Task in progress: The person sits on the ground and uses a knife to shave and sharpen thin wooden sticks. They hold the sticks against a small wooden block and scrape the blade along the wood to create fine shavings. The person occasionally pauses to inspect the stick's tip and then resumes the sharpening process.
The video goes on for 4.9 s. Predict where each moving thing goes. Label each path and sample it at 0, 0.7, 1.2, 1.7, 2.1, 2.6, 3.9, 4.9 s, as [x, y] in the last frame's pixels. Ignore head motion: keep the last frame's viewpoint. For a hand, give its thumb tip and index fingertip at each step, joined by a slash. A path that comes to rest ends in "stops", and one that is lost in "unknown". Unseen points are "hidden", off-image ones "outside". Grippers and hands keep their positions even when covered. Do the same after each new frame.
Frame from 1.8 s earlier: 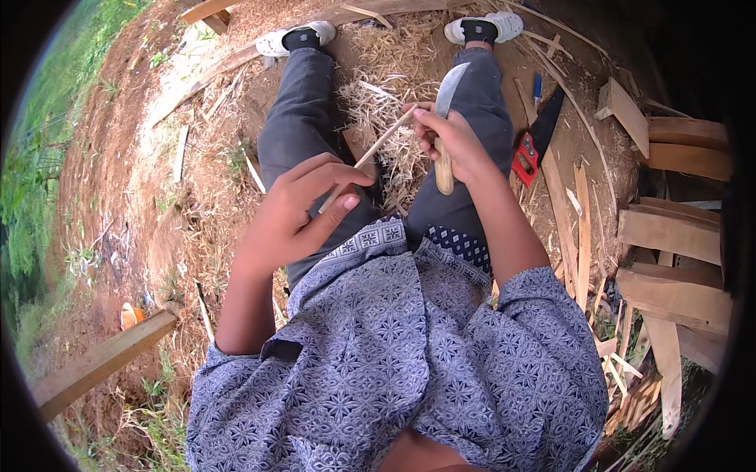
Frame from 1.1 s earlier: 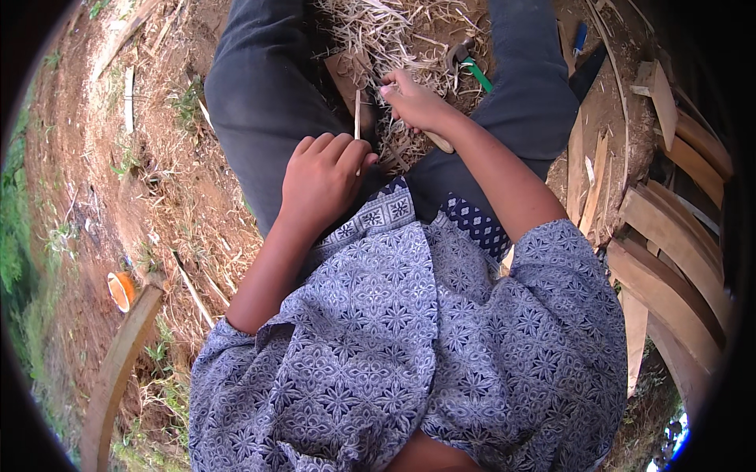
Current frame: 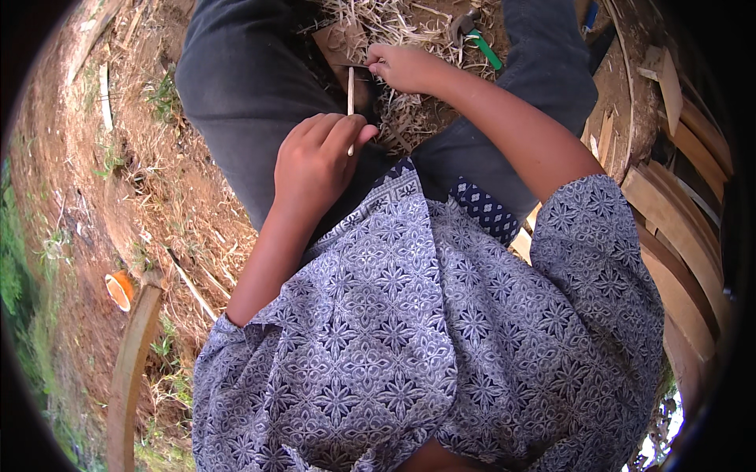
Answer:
curved knife with wooden handle: [370, 66] [368, 86] [371, 71] [373, 72] [375, 80] [373, 85] [379, 72] [374, 69]
right hand: [370, 68]/[371, 63] [374, 87]/[375, 83] [374, 72]/[374, 67] [375, 74]/[374, 68] [381, 83]/[382, 77] [380, 87]/[382, 82] [383, 75]/[382, 70] [377, 72]/[377, 66]

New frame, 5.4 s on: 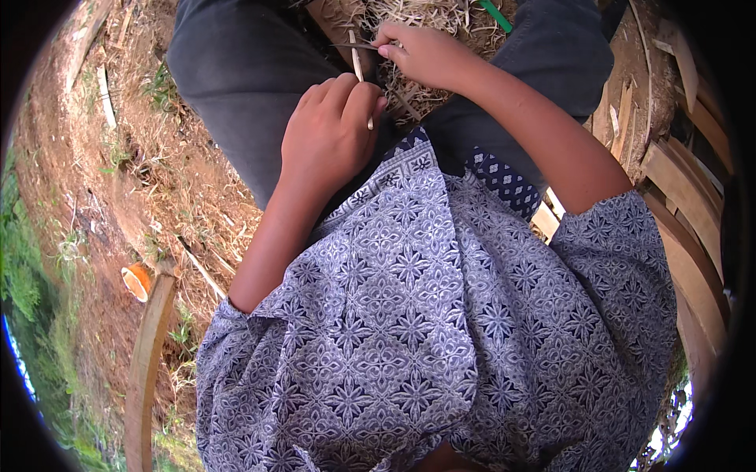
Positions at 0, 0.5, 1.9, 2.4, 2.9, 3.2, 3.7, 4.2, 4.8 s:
curved knife with wooden handle: [376, 47] [383, 35] [388, 75] [388, 36] [425, 52] [435, 61] [401, 59] [411, 49] [401, 52]
thin whittled wooden stick: [359, 77] [364, 80] [365, 77] [374, 78] [316, 56] [356, 9] [370, 54] [365, 78] [370, 72]
left hand: [377, 100]/[372, 97] [381, 109]/[378, 105] [381, 108]/[374, 105] [389, 110]/[385, 106] [260, 40]/[269, 33] [367, 59]/[362, 45] [380, 89]/[391, 103] [360, 101]/[385, 112] [381, 91]/[397, 109]
right hand: [380, 51]/[381, 46] [385, 38]/[386, 33] [394, 75]/[399, 67] [393, 37]/[401, 34] [392, 64]/[398, 32] [396, 47]/[403, 36] [365, 64]/[373, 53] [376, 44]/[382, 43] [364, 61]/[374, 46]

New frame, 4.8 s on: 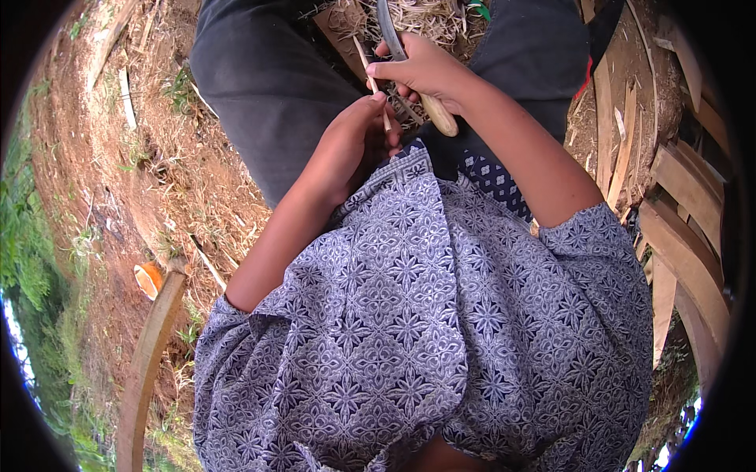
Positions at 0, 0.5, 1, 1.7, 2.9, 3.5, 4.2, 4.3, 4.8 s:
curved knife with wooden handle: [403, 61] [411, 65] [395, 85] [381, 57] [369, 65] [375, 59] [378, 43] [379, 48] [370, 58]
left hand: [382, 97]/[397, 114] [382, 94]/[392, 115] [372, 98]/[390, 112] [383, 99]/[391, 117] [371, 95]/[378, 114] [369, 92]/[380, 117] [376, 91]/[386, 120] stops
right hand: [367, 70]/[378, 56] [409, 64]/[404, 60] [405, 86]/[404, 80] [384, 59]/[392, 56] [374, 69]/[382, 64] [378, 59]/[386, 55] [379, 42]/[387, 41] [384, 46]/[391, 46] [375, 53]/[382, 53]

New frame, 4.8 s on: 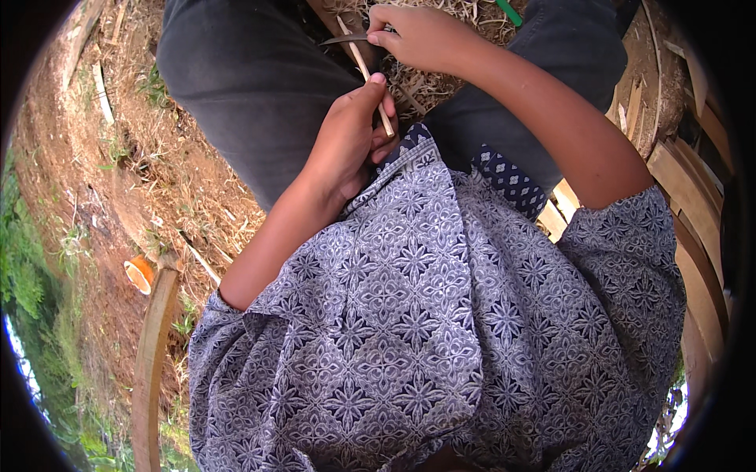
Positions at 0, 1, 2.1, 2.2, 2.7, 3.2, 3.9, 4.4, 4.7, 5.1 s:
curved knife with wooden handle: [367, 38] [360, 18] [379, 43] [371, 39] [354, 17] [367, 36] [345, 20] [358, 7] [370, 23] [373, 20]
thin whittled wooden stick: [367, 74] [365, 77] [364, 79] [360, 79] [355, 77] [356, 77] [348, 68] [351, 75] [360, 71] [366, 78]
left hand: [379, 75]/[391, 110] [370, 80]/[381, 112] [369, 83]/[389, 100] [367, 84]/[384, 99] [363, 81]/[372, 100] [366, 78]/[373, 102] [359, 70]/[364, 92] [364, 78]/[370, 108] [371, 74]/[376, 101] [380, 76]/[384, 103]
right hand: [373, 32]/[380, 32] [367, 17]/[373, 16] [384, 38]/[391, 39] [380, 36]/[385, 36] [361, 14]/[368, 15] [373, 32]/[380, 32] [351, 17]/[357, 13] [363, 6]/[369, 6] [376, 21]/[386, 21] [380, 18]/[389, 16]

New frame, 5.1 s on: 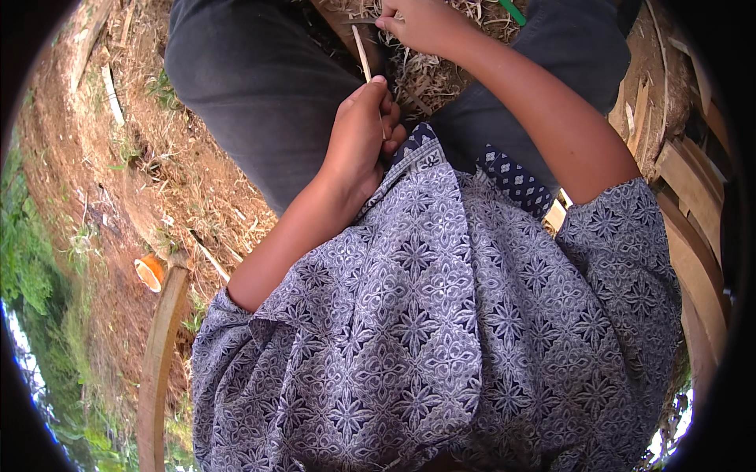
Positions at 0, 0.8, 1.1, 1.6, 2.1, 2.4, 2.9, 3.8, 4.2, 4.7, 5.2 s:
curved knife with wooden handle: [376, 21] [393, 30] [382, 40] [370, 23] outside [528, 20] [581, 31] [606, 9] [540, 78] hidden hidden
thin whittled wooden stick: [369, 78] [374, 78] [371, 83] [361, 70] [361, 53] [377, 25] [382, 88] [332, 79] [397, 58] [494, 20] [406, 26]
left hand: [383, 76]/[386, 102] [388, 77]/[395, 104] [389, 88]/[396, 114] [376, 74]/[382, 101] [388, 129]/[389, 167] [392, 135]/[383, 167] [390, 156]/[387, 188] [348, 171]/[351, 195] [380, 164]/[377, 142] [456, 129]/[469, 109] [320, 140]/[324, 132]
right hand: [382, 19]/[391, 17] [380, 21]/[388, 24] [388, 38]/[396, 36] [377, 25]/[386, 20] outside outside outside outside [539, 57]/[543, 54] [533, 74]/[485, 38] [418, 25]/[397, 83]

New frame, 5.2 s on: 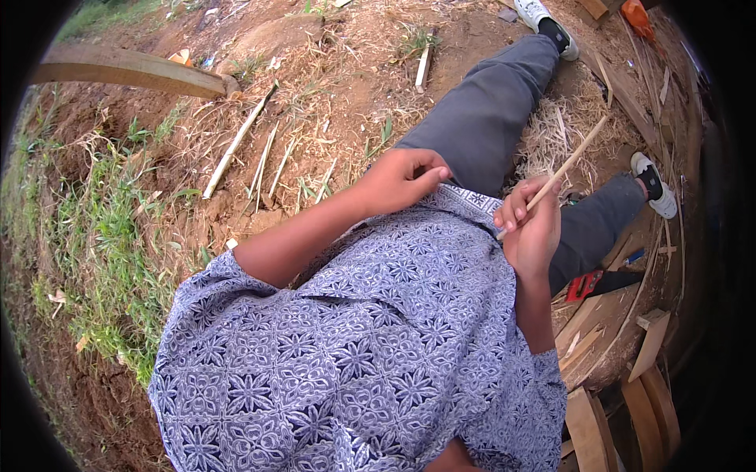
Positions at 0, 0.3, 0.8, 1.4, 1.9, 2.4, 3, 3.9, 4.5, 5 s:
thin whittled wooden stick: [555, 177] [540, 170] [530, 157] [560, 178] [558, 167] [560, 155] [571, 159] [580, 129] [609, 185] [611, 226]
thin whittled wooden stick: [325, 183] [312, 211] [448, 77] [595, 214] [597, 205] [596, 192] [611, 200] [623, 185] [646, 246] [627, 267]
left hand: [437, 170]/[435, 172] [339, 168]/[326, 161] [433, 2]/outside [599, 109]/[604, 113] [600, 105]/[606, 105] [597, 81]/[599, 75] [607, 99]/[616, 61] [598, 45]/[590, 6] [554, 110]/[554, 101] [549, 166]/[560, 150]
right hand: [557, 183]/[523, 190] [530, 193]/[516, 176] [525, 177]/[514, 156] [555, 192]/[546, 170] [547, 194]/[532, 170] [532, 204]/[524, 174] [532, 210]/[522, 183] [563, 213]/[549, 188] [639, 252]/[636, 229] [638, 253]/[629, 228]

